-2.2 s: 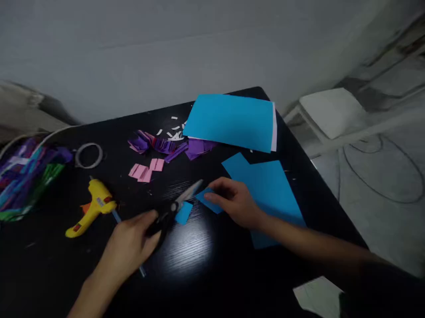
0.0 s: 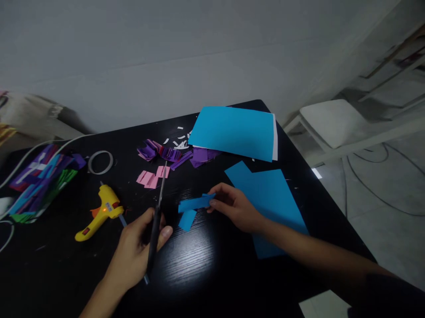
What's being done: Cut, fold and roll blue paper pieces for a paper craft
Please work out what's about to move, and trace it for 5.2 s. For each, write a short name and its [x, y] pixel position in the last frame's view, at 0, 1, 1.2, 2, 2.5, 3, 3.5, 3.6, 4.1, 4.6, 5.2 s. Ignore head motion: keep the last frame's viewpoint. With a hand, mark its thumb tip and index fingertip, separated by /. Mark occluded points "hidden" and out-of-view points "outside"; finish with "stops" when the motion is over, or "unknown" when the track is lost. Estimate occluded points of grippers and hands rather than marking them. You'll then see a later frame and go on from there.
black-handled scissors: [159, 207] [168, 205] [171, 209] [185, 218] [185, 219] [186, 219] [185, 218] [185, 218] [185, 217] [180, 213] [182, 217]
small blue paper strip: [197, 203] [205, 192] [209, 187] [205, 201] [204, 202] [203, 200] [204, 202] [204, 202] [204, 200] [211, 200] [212, 200]
small blue paper offcut: hidden hidden hidden hidden hidden hidden hidden hidden hidden [184, 188] [180, 175]
left hand: [170, 226]/[163, 231] [173, 226]/[158, 233] [169, 229]/[155, 231] [170, 233]/[167, 234] [172, 234]/[166, 239] [173, 234]/[167, 239] [171, 235]/[168, 236] [171, 235]/[168, 236] [172, 233]/[167, 239] [173, 231]/[165, 244] [181, 238]/[167, 243]
right hand: [208, 203]/[209, 198] [213, 197]/[212, 189] [215, 193]/[216, 186] [212, 204]/[212, 196] stops

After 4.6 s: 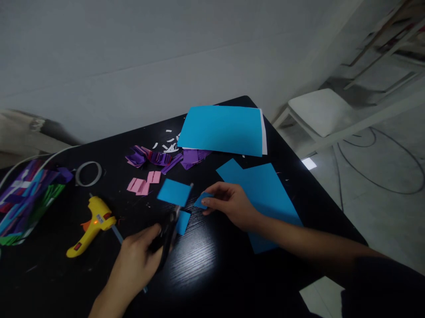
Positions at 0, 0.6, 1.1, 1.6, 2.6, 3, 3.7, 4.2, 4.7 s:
black-handled scissors: [174, 217] [176, 222] [181, 222] stops
small blue paper offcut: [175, 192] [169, 180] stops
left hand: [168, 237]/[160, 250] [176, 243]/[162, 250] [177, 244]/[165, 248] [177, 242]/[165, 250] [174, 239]/[163, 248] stops

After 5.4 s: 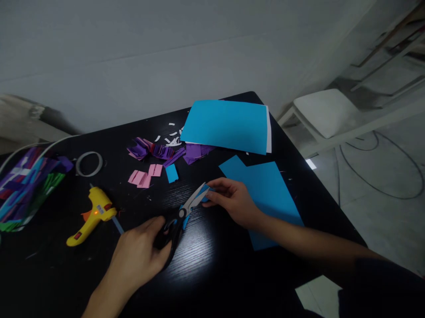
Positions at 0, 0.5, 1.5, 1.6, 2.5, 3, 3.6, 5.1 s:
black-handled scissors: [182, 213] [182, 212] [181, 212] [181, 212] [182, 212] [182, 211] [161, 193] [185, 178]
small blue paper strip: [205, 193] [205, 193] [205, 195] [205, 195] [205, 194] [206, 194] [204, 197] [200, 203]
left hand: [171, 233]/[163, 240] [168, 233]/[163, 238] [168, 233]/[162, 238] [168, 233]/[161, 239] [169, 231]/[162, 238] [169, 231]/[162, 238] [161, 215]/[151, 228] [169, 190]/[169, 182]
right hand: [205, 195]/[204, 187] [205, 194]/[204, 186] [206, 194]/[204, 187] [206, 194]/[204, 187] [206, 194]/[204, 187] [206, 194]/[205, 187] [202, 196]/[202, 187] [198, 205]/[195, 195]

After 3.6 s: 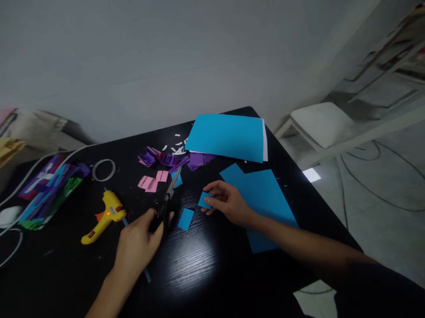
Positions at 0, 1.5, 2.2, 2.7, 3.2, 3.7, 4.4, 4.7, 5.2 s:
black-handled scissors: [167, 197] [189, 184] stops
small blue paper strip: [206, 201] [203, 207] [201, 210] [201, 209] [202, 209] [201, 210] [199, 214] stops
left hand: [167, 217]/[157, 229] [174, 195]/[174, 187] [199, 213]/[197, 218] [197, 213]/[198, 219] [199, 214]/[200, 217] [198, 216]/[198, 220] [198, 217]/[197, 226] stops
right hand: [204, 200]/[204, 191] [200, 208]/[198, 199] [200, 213]/[202, 198] [201, 212]/[203, 199] [201, 212]/[202, 200] [201, 214]/[203, 201] [200, 216]/[202, 212] [200, 216]/[204, 217] [200, 217]/[203, 219]

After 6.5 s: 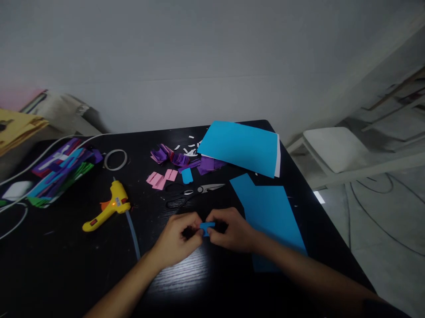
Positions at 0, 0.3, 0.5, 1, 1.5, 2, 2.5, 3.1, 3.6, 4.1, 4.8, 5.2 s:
yellow hot glue gun: [116, 201] [116, 201] [116, 201] [116, 201] [116, 201] [116, 201] [115, 202] [110, 203] [132, 212] [149, 220] stops
small blue paper strip: [207, 227] [204, 226] [204, 225] [204, 228] [204, 226] [206, 216] [203, 210] [203, 211] [202, 212] [201, 210] [192, 206] [192, 206]
left hand: [200, 230]/[199, 237] [197, 226]/[194, 233] [199, 225]/[197, 232] [197, 230]/[196, 236] [198, 226]/[194, 233] [201, 218]/[199, 227] [109, 211]/[106, 199] [106, 212]/[99, 201] [142, 212]/[139, 211] [157, 221]/[156, 220] [158, 221]/[159, 220] [159, 223]/[156, 225]
right hand: [209, 230]/[207, 231] [210, 227]/[211, 228] [210, 228]/[210, 229] [211, 230]/[211, 232] [211, 227]/[212, 228] [209, 215]/[209, 218] [208, 211]/[203, 201] [208, 216]/[208, 212] [207, 216]/[210, 212] [205, 213]/[209, 209] [196, 209]/[200, 205] [196, 209]/[200, 205]

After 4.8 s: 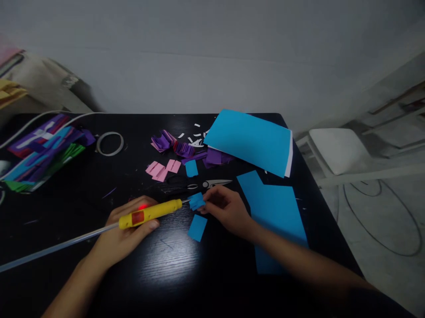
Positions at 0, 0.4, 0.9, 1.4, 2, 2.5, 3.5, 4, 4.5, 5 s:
yellow hot glue gun: [148, 215] [151, 216] [153, 216] [153, 216] [159, 221] [159, 219] [143, 202] stops
small blue paper strip: [197, 201] [197, 202] [196, 202] [196, 201] [194, 207] [194, 207] [195, 210] [211, 193] [224, 207] [220, 210]
left hand: [159, 216]/[159, 214] [159, 218]/[156, 219] [161, 220]/[153, 223] [162, 220]/[158, 218] [166, 225]/[161, 222] [168, 222]/[161, 221] [155, 202]/[152, 200] stops
right hand: [201, 205]/[205, 201] [201, 205]/[205, 201] [201, 205]/[205, 202] [201, 205]/[205, 202] [199, 210]/[200, 207] [200, 210]/[200, 208] [197, 215]/[196, 207] [217, 197]/[214, 195] [233, 218]/[221, 209] [226, 232]/[217, 211]

